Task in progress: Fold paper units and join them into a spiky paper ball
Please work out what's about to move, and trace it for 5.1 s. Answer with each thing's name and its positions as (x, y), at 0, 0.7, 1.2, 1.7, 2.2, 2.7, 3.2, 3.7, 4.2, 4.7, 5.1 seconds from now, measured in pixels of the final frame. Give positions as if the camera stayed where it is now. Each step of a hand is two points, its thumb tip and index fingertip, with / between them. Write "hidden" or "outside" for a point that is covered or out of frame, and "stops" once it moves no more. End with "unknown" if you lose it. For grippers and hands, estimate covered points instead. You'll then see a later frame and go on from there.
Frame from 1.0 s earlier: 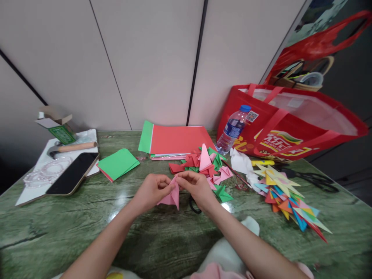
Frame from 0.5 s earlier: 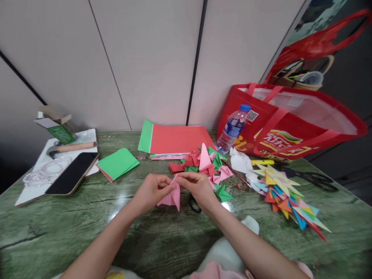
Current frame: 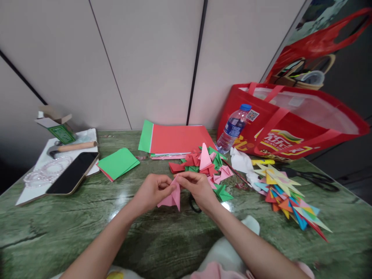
pink folded paper unit: (173, 195) (174, 196) (174, 195) (175, 194) (176, 194) (176, 197) (163, 182) (173, 191) (173, 192) (170, 187) (170, 188)
left hand: (179, 187)/(172, 195) (180, 186)/(173, 195) (181, 186)/(172, 193) (181, 184)/(171, 194) (178, 182)/(174, 186) (178, 183)/(174, 186) (157, 167)/(153, 169) (174, 180)/(170, 180) (175, 184)/(170, 180) (173, 181)/(172, 179) (175, 179)/(173, 179)
right hand: (177, 178)/(176, 177) (176, 181)/(176, 178) (176, 179)/(177, 177) (176, 180)/(179, 178) (176, 183)/(176, 179) (174, 185)/(175, 186) (179, 185)/(180, 188) (174, 184)/(176, 180) (172, 186)/(176, 180) (173, 185)/(175, 180) (174, 182)/(175, 184)

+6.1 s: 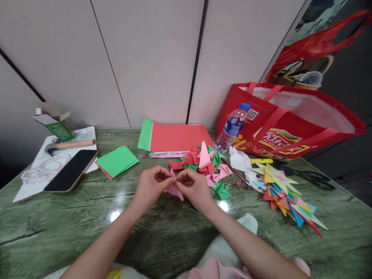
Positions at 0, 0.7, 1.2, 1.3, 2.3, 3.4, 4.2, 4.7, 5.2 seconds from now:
pink folded paper unit: (174, 187) (170, 190) (176, 185) (178, 184) (178, 180) (175, 178) (176, 181) (179, 182) (174, 187)
left hand: (177, 179)/(171, 179) (176, 179)/(172, 176) (180, 179)/(178, 182) (180, 180)/(180, 182) (178, 179)/(178, 178) (167, 180)/(176, 181) (168, 177)/(173, 181) (178, 179)/(178, 179) (175, 172)/(176, 173)

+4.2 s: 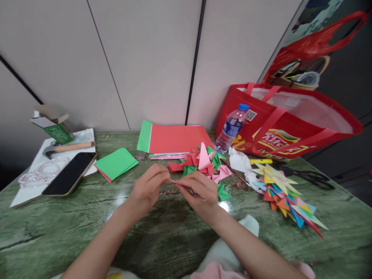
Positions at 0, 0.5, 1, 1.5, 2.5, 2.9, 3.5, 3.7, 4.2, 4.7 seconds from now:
pink folded paper unit: (176, 184) (179, 184) (174, 190) (176, 175) stops
left hand: (167, 180)/(173, 184) (177, 181)/(177, 181) (174, 175)/(176, 175) (176, 180)/(182, 176) (172, 183)/(180, 164) (170, 184)/(180, 164) (171, 183)/(182, 163) stops
right hand: (180, 184)/(174, 184) (178, 182)/(179, 185) (172, 184)/(176, 185) (179, 178)/(178, 173) (179, 176)/(176, 172) stops

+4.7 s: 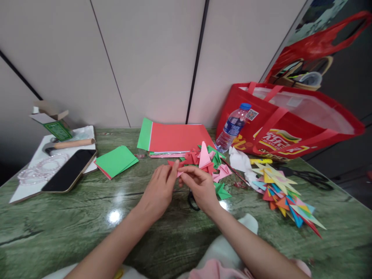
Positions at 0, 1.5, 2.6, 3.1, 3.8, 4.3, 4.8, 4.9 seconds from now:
pink folded paper unit: (179, 174) (179, 176) (177, 176) (175, 180) stops
left hand: (173, 180)/(182, 161) (177, 181)/(185, 163) (179, 184)/(183, 167) (180, 182)/(187, 178) (184, 185)/(185, 178) (177, 181)/(181, 175) (175, 186)/(181, 175) (176, 184)/(180, 175)
right hand: (182, 175)/(179, 171) (180, 176)/(179, 173) (180, 175)/(180, 170) (178, 178)/(178, 173) (177, 181)/(182, 177) (177, 179)/(179, 178) stops

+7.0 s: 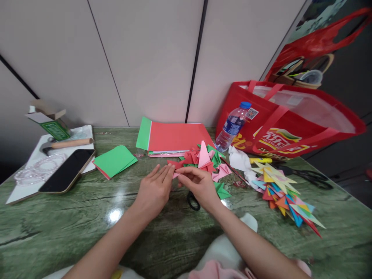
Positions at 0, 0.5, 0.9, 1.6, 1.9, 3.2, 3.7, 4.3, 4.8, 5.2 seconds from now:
pink folded paper unit: (176, 175) (175, 175) (177, 176) (174, 196) (174, 191) (168, 183) (172, 179) (174, 175) stops
left hand: (168, 180)/(177, 170) (167, 181)/(178, 169) (169, 181)/(179, 171) (181, 182)/(167, 195) (178, 178)/(171, 190) (176, 179)/(168, 183) (181, 185)/(176, 184) (180, 182)/(180, 183) (181, 189)/(181, 183) (181, 185)/(181, 180)
right hand: (178, 177)/(176, 173) (178, 177)/(177, 173) (178, 177)/(179, 175) (178, 177)/(180, 174) (177, 178)/(179, 177) (175, 186)/(173, 179) (175, 185)/(181, 179) (176, 180)/(178, 176) (177, 180)/(175, 173) (178, 180)/(177, 171)

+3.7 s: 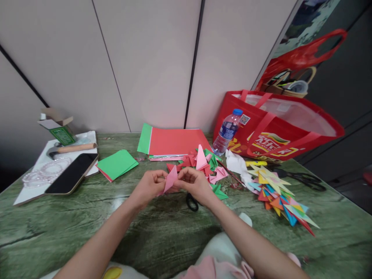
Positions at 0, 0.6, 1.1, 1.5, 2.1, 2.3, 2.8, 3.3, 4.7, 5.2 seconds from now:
left hand: (179, 184)/(175, 184) (179, 181)/(179, 183) (180, 187)/(179, 184) (179, 185)/(179, 181) (182, 188)/(184, 182) (179, 189)/(185, 180) (179, 186)/(179, 183) (177, 184)/(180, 180) (174, 179)/(174, 174) (173, 177)/(173, 175)
right hand: (174, 184)/(179, 180) (175, 180)/(177, 177) (176, 180)/(175, 174) (177, 180)/(176, 172) (176, 181)/(174, 172) (178, 180)/(177, 171) (177, 183)/(174, 175) (179, 173)/(176, 172) (179, 176)/(176, 173) (180, 178)/(172, 176)

